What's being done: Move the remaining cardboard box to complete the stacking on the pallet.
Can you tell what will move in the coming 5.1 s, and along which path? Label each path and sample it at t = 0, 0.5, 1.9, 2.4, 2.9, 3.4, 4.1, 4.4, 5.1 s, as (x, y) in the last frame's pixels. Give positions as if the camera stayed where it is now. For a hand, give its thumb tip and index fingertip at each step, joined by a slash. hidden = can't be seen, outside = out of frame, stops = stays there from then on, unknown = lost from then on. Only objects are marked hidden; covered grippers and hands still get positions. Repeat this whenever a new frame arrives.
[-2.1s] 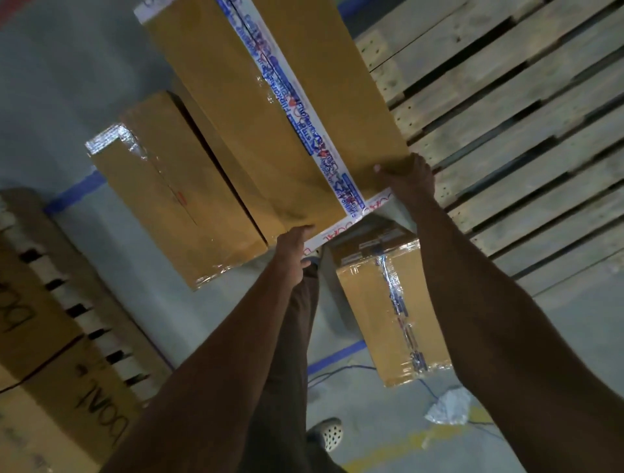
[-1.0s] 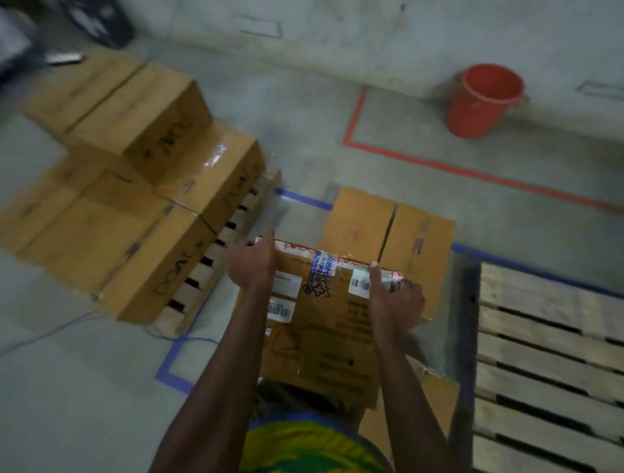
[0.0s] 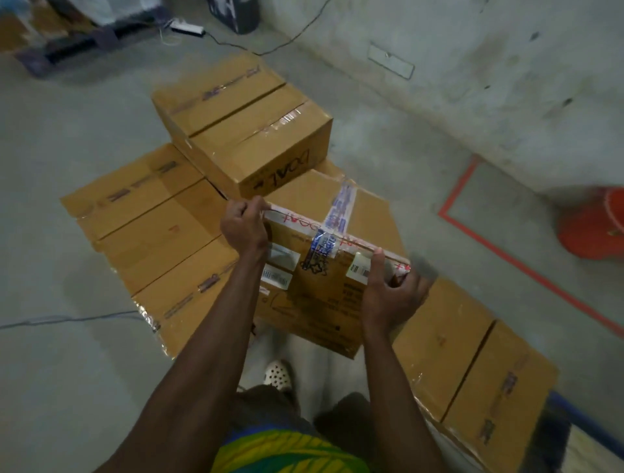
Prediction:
cardboard box with blue-and-white printed tape: (327, 254) (304, 205) (319, 188) (313, 186) (312, 185) (312, 187) (311, 180) (320, 169) (319, 165)
left hand: (263, 202)/(265, 209) (237, 195)/(239, 193) (286, 201)/(276, 201) (282, 199)/(273, 198) (277, 197)/(269, 198) (277, 197)/(260, 211) (284, 190)/(261, 201) (319, 182)/(294, 191) (381, 91)/(369, 103)
right hand: (383, 251)/(398, 265) (316, 232)/(314, 256) (353, 135)/(367, 142) (342, 134)/(353, 145) (340, 144)/(356, 131) (340, 146)/(355, 130) (345, 142)/(357, 129) (360, 161)/(366, 152) (394, 97)/(390, 86)

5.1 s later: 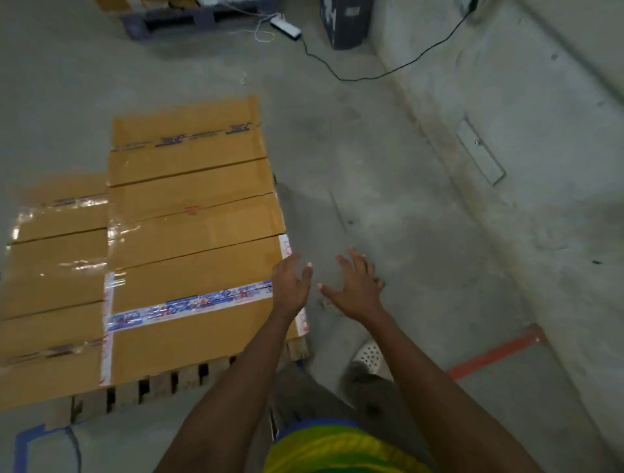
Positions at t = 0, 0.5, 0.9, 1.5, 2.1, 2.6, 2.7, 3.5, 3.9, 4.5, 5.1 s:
left hand: (309, 263)/(301, 261) (305, 212)/(294, 205) (278, 163)/(263, 165) (266, 141)/(257, 165) (274, 140)/(250, 156) (289, 152)/(272, 168) (303, 156)/(287, 175) (402, 262)/(413, 291) (429, 402)/(445, 438) outside outside
right hand: (320, 284)/(339, 255) (317, 212)/(317, 194) (279, 148)/(274, 142) (248, 152)/(231, 155) (251, 150)/(224, 156) (270, 146)/(261, 153) (282, 147)/(276, 160) (360, 269)/(353, 277) (377, 428)/(367, 430) outside outside

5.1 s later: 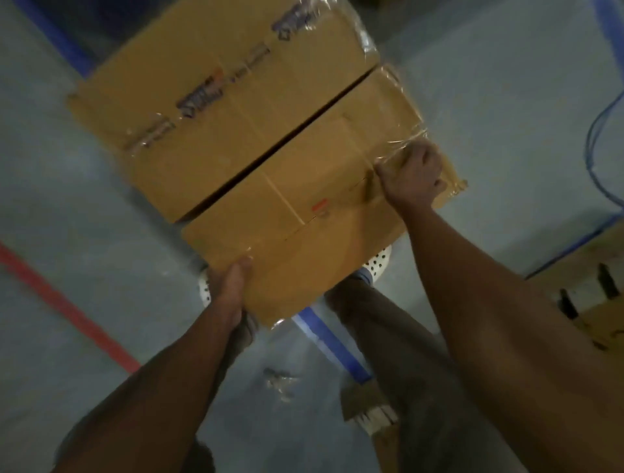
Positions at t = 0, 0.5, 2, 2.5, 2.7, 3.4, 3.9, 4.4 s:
cardboard box with clear tape and small red mark: (322, 207) (321, 245) outside outside outside outside outside outside
left hand: (256, 258)/(238, 259) (209, 279)/(211, 279) unknown
right hand: (375, 163)/(416, 148) (480, 169)/(511, 193) outside outside outside outside outside outside

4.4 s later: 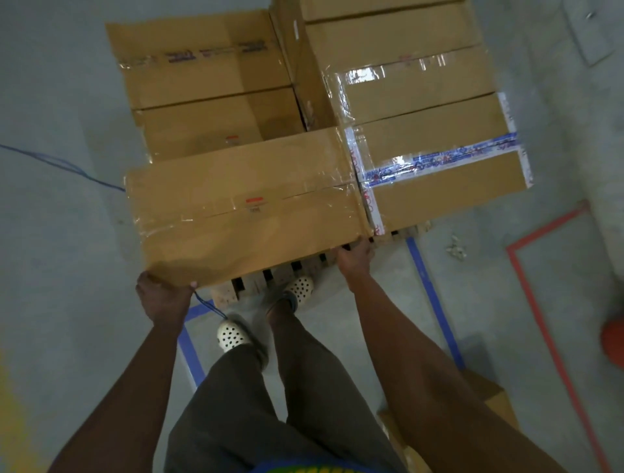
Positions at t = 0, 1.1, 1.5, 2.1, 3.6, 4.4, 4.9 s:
cardboard box with clear tape and small red mark: (251, 207) (254, 208) (256, 207) (227, 217) (250, 209) (222, 208) (221, 206)
left hand: (196, 284)/(152, 277) (202, 275)/(150, 285) (191, 282)/(159, 289) (115, 303)/(113, 310) (128, 284)/(152, 284) (170, 292)/(179, 287) unknown
right hand: (332, 241)/(362, 234) (343, 242)/(371, 221) (338, 255)/(363, 232) (174, 310)/(164, 288) (153, 266)/(156, 236) (137, 208)/(146, 199) (140, 204)/(144, 198)

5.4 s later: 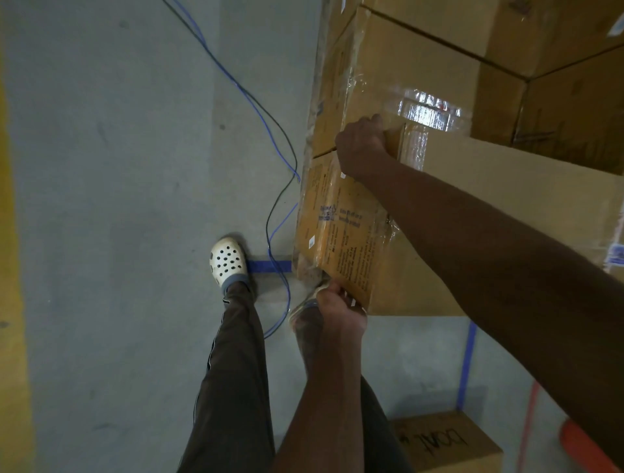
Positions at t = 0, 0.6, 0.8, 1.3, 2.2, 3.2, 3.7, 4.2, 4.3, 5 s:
cardboard box with clear tape and small red mark: (492, 224) (496, 231) (509, 233) (550, 247) (561, 241) (554, 233) (551, 232) (546, 235) (534, 232) (547, 199)
left hand: (344, 283)/(352, 279) (326, 265)/(337, 263) (323, 241)/(351, 265) (580, 246)/(597, 234) (613, 198)/outside (614, 205)/outside (611, 202)/outside (579, 184)/(565, 152) (519, 162)/(499, 132) (438, 140)/(413, 108)
right hand: (350, 154)/(356, 144) (325, 171)/(334, 159) (336, 180)/(334, 157) (592, 264)/(621, 257) outside/(600, 320) (592, 293)/(595, 319) (603, 290)/(595, 318) (617, 211)/outside (601, 181)/outside (498, 138)/(485, 145)

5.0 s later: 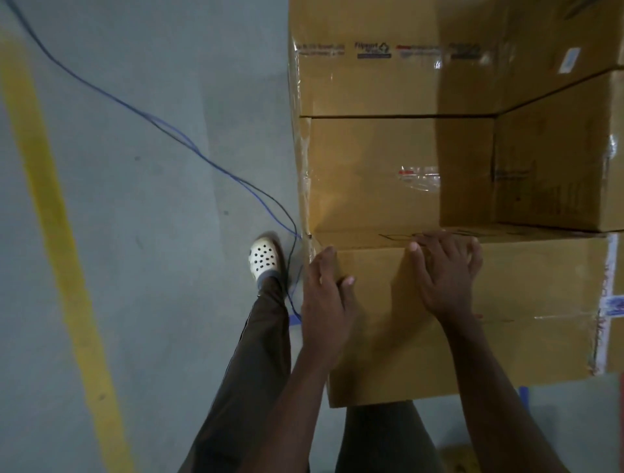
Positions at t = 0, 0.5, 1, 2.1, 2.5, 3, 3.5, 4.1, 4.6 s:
cardboard box with clear tape and small red mark: (458, 317) (457, 316) (466, 324) (470, 332) (470, 341) (467, 328) (465, 328) (462, 326) (472, 333)
left hand: (352, 273)/(329, 245) (345, 283)/(316, 267) (343, 296)/(323, 295) (344, 304)/(321, 297) (348, 310)/(323, 302) (343, 301)/(321, 298) (341, 301)/(320, 299) (346, 308)/(316, 289) (439, 346)/(404, 324)
right hand: (419, 247)/(418, 242) (478, 246)/(511, 235) (581, 283)/(600, 296) (580, 299)/(598, 310) (580, 312)/(599, 323) (576, 295)/(595, 308) (568, 295)/(595, 308) (561, 291)/(603, 305) (545, 339)/(569, 331)

